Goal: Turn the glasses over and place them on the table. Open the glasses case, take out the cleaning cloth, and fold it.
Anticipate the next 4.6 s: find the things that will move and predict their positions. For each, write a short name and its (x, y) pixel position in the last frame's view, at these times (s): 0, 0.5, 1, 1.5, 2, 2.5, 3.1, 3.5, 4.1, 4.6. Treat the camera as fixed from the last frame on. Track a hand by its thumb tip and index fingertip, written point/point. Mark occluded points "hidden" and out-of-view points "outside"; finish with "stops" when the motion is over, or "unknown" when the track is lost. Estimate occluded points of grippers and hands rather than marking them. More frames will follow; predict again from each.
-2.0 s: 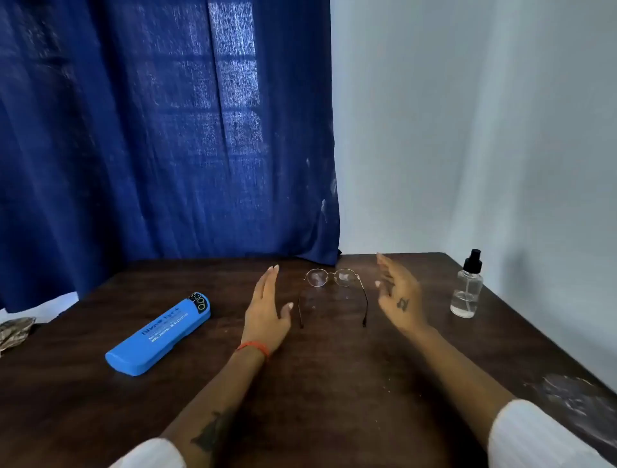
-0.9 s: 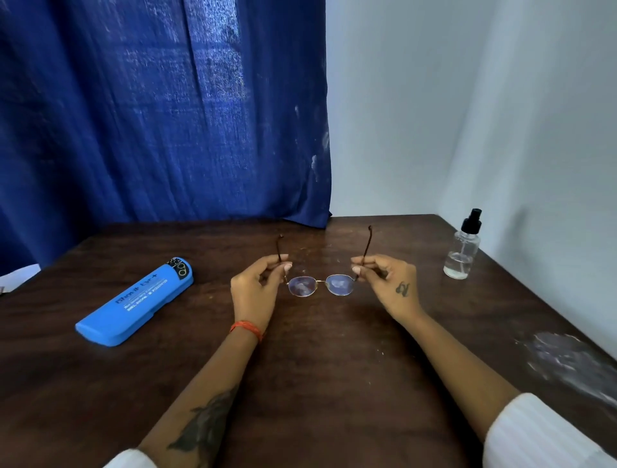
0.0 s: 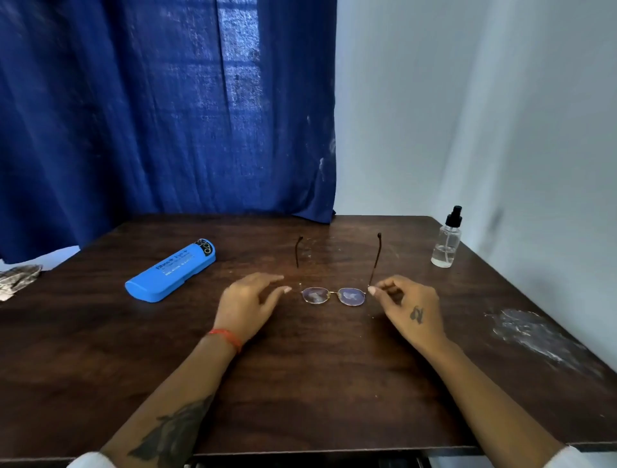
blue glasses case: (172, 270) (183, 264) (209, 296) (212, 296) (214, 292) (208, 289) (204, 294) (216, 289) stops
yellow cleaning cloth: hidden hidden hidden hidden (200, 302) (192, 305) (202, 269) (268, 332) (279, 364) (285, 366)
left hand: (286, 291)/(284, 276) (183, 285)/(151, 260) (205, 321)/(196, 278) (203, 321)/(198, 278) (203, 322)/(184, 257) (203, 322)/(178, 253) (204, 320)/(174, 249) (207, 282)/(208, 260) (253, 334)/(248, 297) (239, 333)/(264, 304)
right hand: (370, 287)/(375, 289) (289, 339)/(289, 335) (210, 311)/(203, 275) (226, 298)/(214, 277) (212, 268)/(205, 262) (209, 291)/(202, 291) (220, 258)/(216, 258) (259, 290)/(251, 290) (279, 331)/(275, 326) (298, 322)/(275, 324)

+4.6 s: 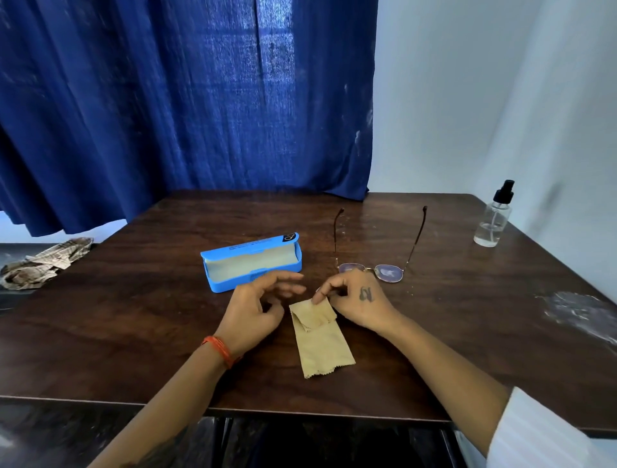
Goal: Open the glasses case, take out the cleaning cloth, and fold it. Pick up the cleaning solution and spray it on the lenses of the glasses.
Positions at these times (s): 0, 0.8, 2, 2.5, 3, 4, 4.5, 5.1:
thin metal-framed glasses: (370, 270) (370, 270) (370, 270) (370, 270) (376, 265) (388, 229) (382, 222) (382, 220)
yellow cleaning cloth: (321, 338) (318, 327) (349, 321) stops
clear spray bottle with black nozzle: (494, 217) (494, 217) (494, 217) (494, 217) (493, 213) (433, 233) (410, 250) (419, 248)
left hand: (278, 304)/(302, 276) (297, 310)/(309, 308) (322, 310)/(339, 315) (339, 268)/(341, 233) (344, 258)/(349, 236) (354, 229)/(355, 221) (351, 226)/(351, 215) (349, 225)/(349, 214)
right hand: (334, 295)/(312, 297) (349, 303)/(332, 310) (393, 317)/(363, 323) (464, 237)/(472, 208) (486, 211)/(520, 173) (410, 226)/(450, 178) (392, 251)/(402, 204) (400, 245)/(415, 201)

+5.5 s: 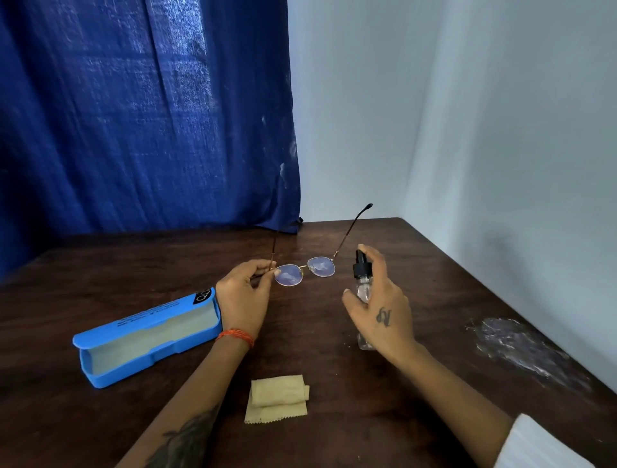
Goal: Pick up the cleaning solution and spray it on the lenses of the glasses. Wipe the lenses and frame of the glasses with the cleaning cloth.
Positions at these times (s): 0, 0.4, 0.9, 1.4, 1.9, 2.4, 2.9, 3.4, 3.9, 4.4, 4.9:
thin metal-framed glasses: (304, 268) (306, 269) (307, 278) (309, 283) (306, 308) (308, 302) (308, 301) (307, 299) (305, 290) stops
yellow cleaning cloth: (277, 399) (277, 399) (277, 399) (272, 401) (313, 293) (289, 302) (292, 304) (288, 299) (287, 296) (288, 300) (288, 303)
clear spray bottle with black nozzle: (364, 294) (401, 265) (396, 275) stops
left hand: (273, 271)/(270, 259) (273, 272)/(270, 259) (277, 277)/(273, 264) (282, 282)/(280, 273) (278, 306)/(276, 298) (277, 300)/(278, 291) (276, 299)/(281, 290) (274, 300)/(279, 289) (269, 298)/(276, 287) stops
right hand: (346, 288)/(360, 245) (383, 263)/(418, 225) (380, 263)/(420, 228) (274, 409)/(257, 384) (313, 294)/(307, 282) (287, 325)/(283, 311) (283, 316)/(280, 303) (292, 318)/(278, 304) (294, 316)/(295, 302) (292, 311)/(291, 302) (295, 316)/(278, 301)

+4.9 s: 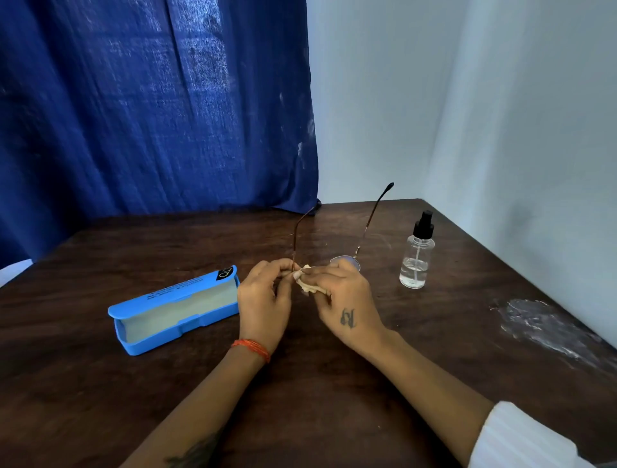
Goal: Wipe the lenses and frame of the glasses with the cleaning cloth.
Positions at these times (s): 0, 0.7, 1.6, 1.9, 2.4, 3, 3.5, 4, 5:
thin metal-framed glasses: (326, 269) (328, 271) (326, 270) (329, 268) (328, 271) (325, 273) (322, 269) (331, 276) (359, 268)
yellow cleaning cloth: (308, 281) (309, 283) (313, 285) (307, 268) (314, 283) (305, 274) (319, 278) (362, 249) (349, 260)
left hand: (290, 274)/(296, 264) (291, 274)/(297, 264) (287, 272)/(293, 262) (291, 273)/(296, 261) (289, 272)/(293, 263) (289, 274)/(294, 263) (282, 271)/(287, 258) (292, 266)/(294, 253) (321, 276)/(328, 282)
right hand: (315, 293)/(298, 278) (315, 296)/(301, 281) (323, 288)/(309, 276) (316, 277)/(309, 257) (320, 291)/(311, 282) (310, 295)/(317, 283) (341, 283)/(321, 273) (362, 252)/(359, 239) (347, 260)/(340, 242)

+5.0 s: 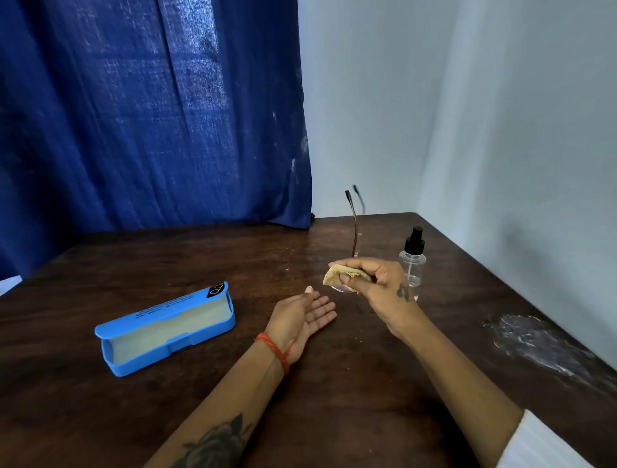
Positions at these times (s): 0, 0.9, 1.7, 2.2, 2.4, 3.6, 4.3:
thin metal-framed glasses: (351, 285) (303, 283) (296, 282) stops
yellow cleaning cloth: (341, 276) (347, 268) (320, 285) (315, 293) stops
left hand: (313, 292)/(321, 298) (305, 282)/(304, 275) (300, 279)/(297, 270) stops
right hand: (339, 276)/(331, 259) (345, 270)/(345, 256) (331, 303)/(318, 287) (327, 306)/(314, 291) (320, 297)/(310, 283) (327, 321)/(319, 297) (322, 299)/(314, 284)

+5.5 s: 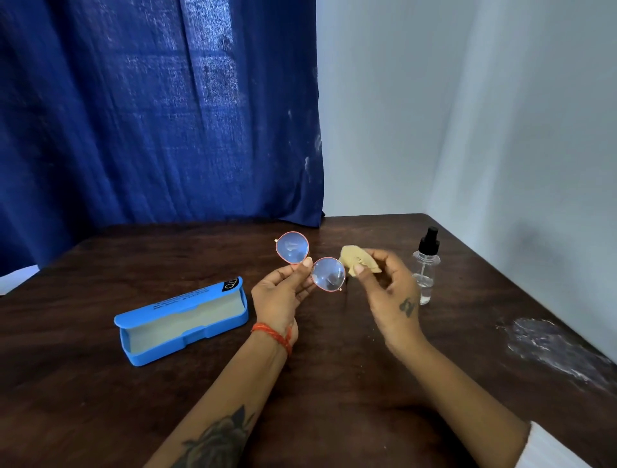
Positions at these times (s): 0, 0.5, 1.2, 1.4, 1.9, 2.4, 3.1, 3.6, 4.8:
thin metal-framed glasses: (310, 262) (309, 261) (313, 261) (315, 261) (315, 261) (314, 260) (321, 264) (325, 272) (323, 273)
yellow cleaning cloth: (359, 260) (318, 280) (324, 280) (342, 274) (321, 282) (326, 271) (363, 235) (308, 253) (307, 245)
left hand: (310, 260)/(307, 261) (309, 260)/(308, 265) (313, 262)/(314, 262) (314, 263)/(316, 261) (312, 263)/(317, 262) (316, 261)/(320, 263) (320, 260)/(324, 265) (318, 269)/(327, 267) (316, 272)/(326, 269)
right hand: (356, 265)/(357, 252) (336, 297)/(316, 293) (348, 302)/(323, 296) (370, 297)/(344, 288) (340, 302)/(317, 295) (338, 289)/(320, 278) (376, 232)/(383, 221) (315, 260)/(312, 245) (311, 261)/(303, 248)

